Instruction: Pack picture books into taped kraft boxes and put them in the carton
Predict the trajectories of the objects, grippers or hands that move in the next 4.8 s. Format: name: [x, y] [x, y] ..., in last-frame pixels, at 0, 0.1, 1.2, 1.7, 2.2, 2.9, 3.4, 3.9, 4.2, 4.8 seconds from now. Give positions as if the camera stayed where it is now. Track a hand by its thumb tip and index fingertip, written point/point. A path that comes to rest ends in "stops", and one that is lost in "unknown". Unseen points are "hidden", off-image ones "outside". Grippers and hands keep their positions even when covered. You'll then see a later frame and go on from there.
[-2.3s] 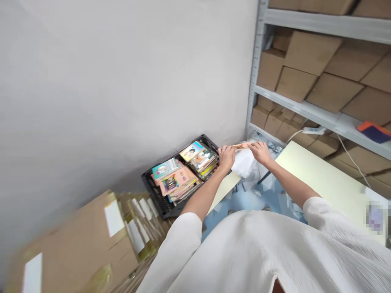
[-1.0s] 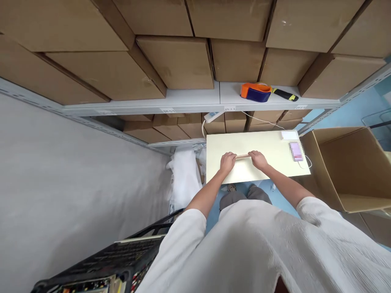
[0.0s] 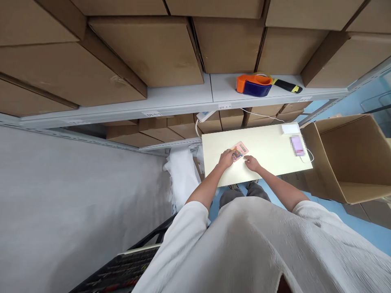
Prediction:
pink picture book: [239, 151] [240, 150] [236, 152] [236, 153] [236, 150] [229, 154] [232, 156] [234, 151] [230, 153] [230, 154]
left hand: [232, 157]/[235, 152] [234, 157]/[236, 152] [235, 169]/[235, 162] [236, 169]/[237, 160] unknown
right hand: [247, 161]/[243, 157] [244, 161]/[242, 157] [241, 163]/[238, 156] [240, 158]/[240, 154] [240, 155]/[240, 155] [236, 162]/[235, 159] [237, 161]/[237, 158] [236, 159]/[234, 157] [235, 167]/[231, 164] [242, 173]/[235, 166]

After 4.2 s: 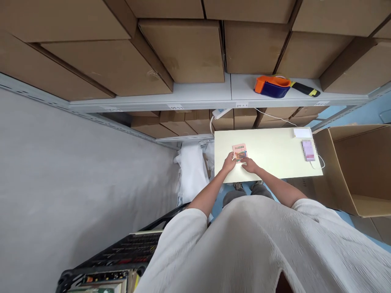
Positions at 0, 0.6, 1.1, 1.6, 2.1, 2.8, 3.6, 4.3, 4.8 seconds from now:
pink picture book: [239, 151] [240, 152] [227, 144] [222, 141] stops
black and yellow utility knife: [305, 90] [305, 90] [305, 90] [305, 90] [305, 90] [305, 90] [307, 92] [295, 151] [300, 156]
left hand: [236, 159]/[235, 151] [239, 171]/[244, 166] [233, 166]/[232, 156] [226, 160]/[225, 150] [225, 159]/[224, 149] [234, 169]/[234, 157] [256, 167]/[255, 161] [256, 172]/[256, 166] [247, 170]/[247, 166]
right hand: [243, 165]/[239, 162] [250, 172]/[243, 165] [238, 165]/[231, 155] [232, 160]/[226, 151] [234, 161]/[228, 152] [293, 123]/[292, 116] [305, 99]/[306, 96] [294, 157]/[293, 153] [295, 131]/[292, 127]

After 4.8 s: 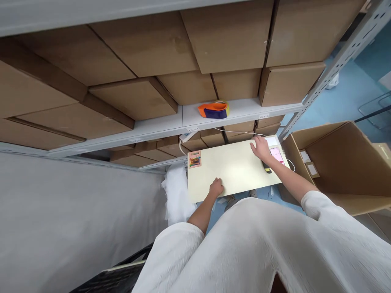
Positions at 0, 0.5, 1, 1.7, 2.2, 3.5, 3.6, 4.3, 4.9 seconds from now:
orange and blue tape dispenser: [214, 110] [212, 111] [233, 134] [255, 165] [253, 160] [243, 164] stops
left hand: [221, 187]/[222, 182] [218, 189]/[220, 182] [218, 187]/[219, 183] [221, 192]/[221, 183] [219, 189]/[220, 184] [180, 223]/[176, 217] [179, 221]/[175, 217] [183, 211]/[182, 209] [188, 206]/[187, 206]
right hand: [252, 144]/[251, 139] [218, 115]/[218, 109] [235, 143]/[237, 140] [253, 171]/[254, 169] [248, 163]/[249, 162] [178, 197]/[179, 196] [176, 195]/[177, 195] [182, 184]/[183, 182] [186, 195]/[187, 194]

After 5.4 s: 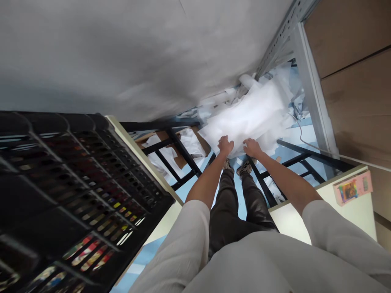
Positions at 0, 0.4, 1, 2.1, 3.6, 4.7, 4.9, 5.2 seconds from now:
pink picture book: [353, 188] [353, 188] [353, 188] [353, 188] [343, 186] [316, 228] [314, 226] [317, 229]
thin white foam wrapping sheet: [243, 124] [247, 128] [271, 161] [295, 205] [291, 201] [291, 201] [288, 200] [291, 203]
left hand: [231, 142]/[228, 136] [247, 138]/[247, 131] [271, 179]/[281, 170] [291, 232]/[298, 222] [296, 198]/[318, 188] [293, 219]/[304, 210] [291, 220]/[303, 210] [293, 225]/[305, 217]
right hand: [244, 147]/[243, 143] [248, 144]/[249, 133] [292, 172]/[281, 164] [327, 248]/[323, 231] [327, 194]/[325, 190] [300, 228]/[296, 228] [299, 230]/[298, 226] [306, 231]/[305, 232]

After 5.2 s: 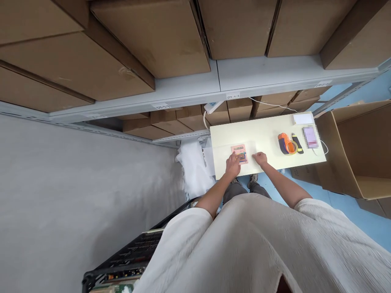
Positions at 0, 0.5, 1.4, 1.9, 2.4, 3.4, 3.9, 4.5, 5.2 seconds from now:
pink picture book: [239, 154] [244, 153] [245, 152] [245, 153] [251, 149] [241, 150] [244, 150] [249, 148] [252, 148]
thin white foam wrapping sheet: [238, 157] [241, 156] [239, 155] [241, 155] [249, 151] [241, 154] [244, 153] [248, 151] [250, 151]
left hand: [239, 165]/[240, 155] [249, 165]/[253, 155] [239, 164]/[240, 153] [243, 165]/[245, 155] [249, 159]/[252, 151] [237, 156]/[236, 152] [242, 160]/[241, 154] [251, 155]/[252, 149] [257, 162]/[257, 157]
right hand: [253, 155]/[256, 156] [260, 153]/[262, 154] [246, 160]/[246, 161] [254, 156]/[252, 153] [256, 153]/[257, 153] [242, 156]/[241, 157] [249, 155]/[249, 153] [293, 151]/[290, 149] [294, 149]/[293, 147]

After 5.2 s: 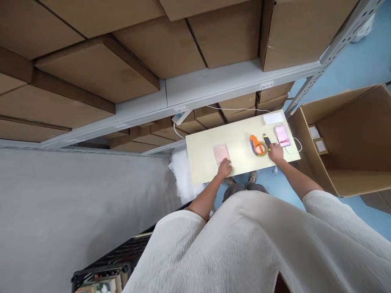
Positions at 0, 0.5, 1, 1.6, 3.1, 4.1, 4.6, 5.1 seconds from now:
black and yellow utility knife: [268, 143] [271, 134] [236, 145] [212, 158] [207, 177] [218, 150] [244, 87] [240, 73]
thin white foam wrapping sheet: [221, 157] [221, 157] [221, 158] [214, 161] [220, 159] stops
left hand: [231, 167]/[232, 162] [230, 167]/[232, 162] [222, 167]/[225, 162] [201, 171]/[203, 165] [197, 177]/[201, 167] [212, 168]/[216, 160] [221, 160]/[224, 158] [222, 160]/[225, 157]
right hand: [269, 151]/[269, 148] [270, 142]/[273, 137] [238, 149]/[238, 147] [215, 160]/[218, 161] [211, 177]/[214, 180] [221, 149]/[223, 153] [246, 95]/[248, 88] [247, 80]/[244, 73]

